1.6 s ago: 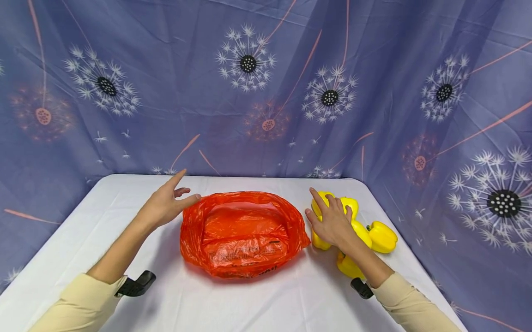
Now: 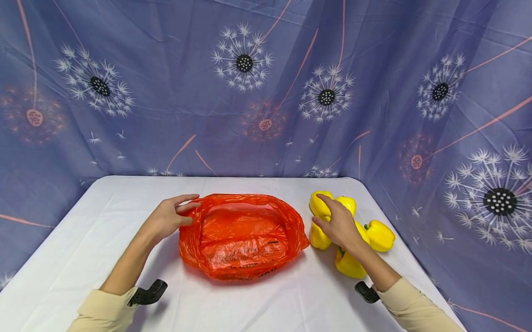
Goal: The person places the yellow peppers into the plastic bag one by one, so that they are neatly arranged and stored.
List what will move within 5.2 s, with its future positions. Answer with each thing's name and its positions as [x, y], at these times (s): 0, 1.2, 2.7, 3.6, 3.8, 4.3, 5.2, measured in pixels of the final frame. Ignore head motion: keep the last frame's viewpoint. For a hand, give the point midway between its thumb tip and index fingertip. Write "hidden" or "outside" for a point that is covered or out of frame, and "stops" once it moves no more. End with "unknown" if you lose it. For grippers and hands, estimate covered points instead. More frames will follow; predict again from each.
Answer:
right hand: [317, 208] [322, 211] [337, 240] [350, 258] stops

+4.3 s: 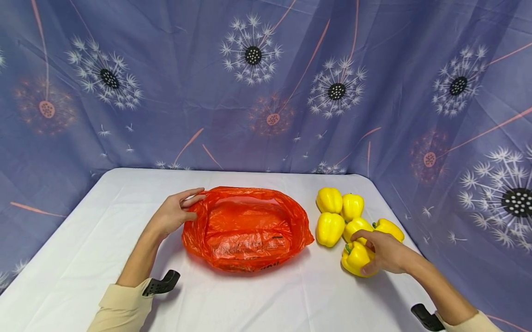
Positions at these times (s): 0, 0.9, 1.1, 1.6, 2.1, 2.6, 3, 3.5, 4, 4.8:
yellow bell pepper: [358, 259] [358, 257] [355, 252] [348, 235] [336, 221] [318, 210] [300, 205] [277, 204] [252, 208] [230, 215]
right hand: [358, 261] [356, 258] [355, 254] [347, 235] [335, 220] [317, 208] [298, 203] [273, 202] [248, 205] [225, 214]

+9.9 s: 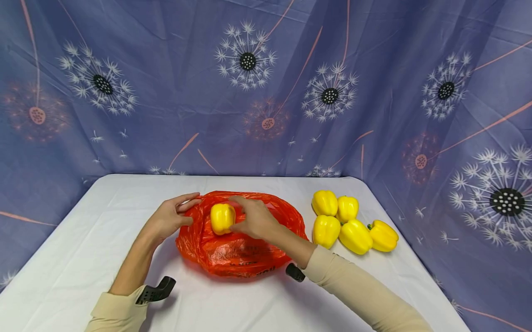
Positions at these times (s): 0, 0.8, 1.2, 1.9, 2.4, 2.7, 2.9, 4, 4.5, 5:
yellow bell pepper: [326, 231] [326, 231] [326, 231] [326, 231] [326, 231] [324, 231] [323, 231] [322, 227] [321, 216] [312, 202]
right hand: [227, 215] [288, 206] [306, 209] [319, 223] [322, 231] [322, 233] [321, 233] [320, 228] [318, 216] [312, 202]

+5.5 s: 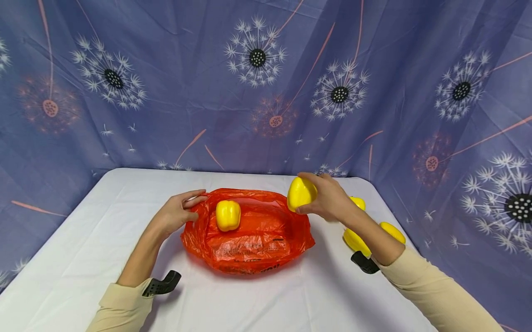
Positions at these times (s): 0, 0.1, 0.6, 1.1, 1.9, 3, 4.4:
yellow bell pepper: [301, 195] [295, 193] [271, 200] [260, 206] [255, 219] [253, 220] [253, 215]
right hand: [298, 194] [291, 192] [266, 199] [255, 205] [251, 220] [250, 220] [252, 214]

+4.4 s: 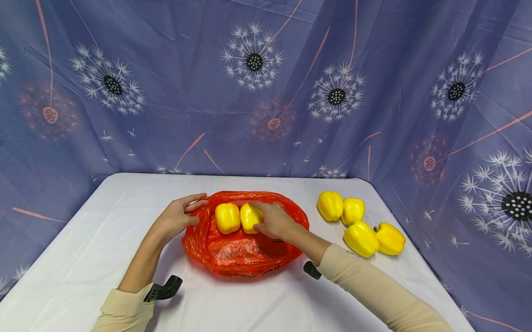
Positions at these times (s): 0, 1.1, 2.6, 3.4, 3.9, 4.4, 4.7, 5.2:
right hand: [251, 217] [250, 216] [306, 210] [347, 226] [359, 234] [362, 238] stops

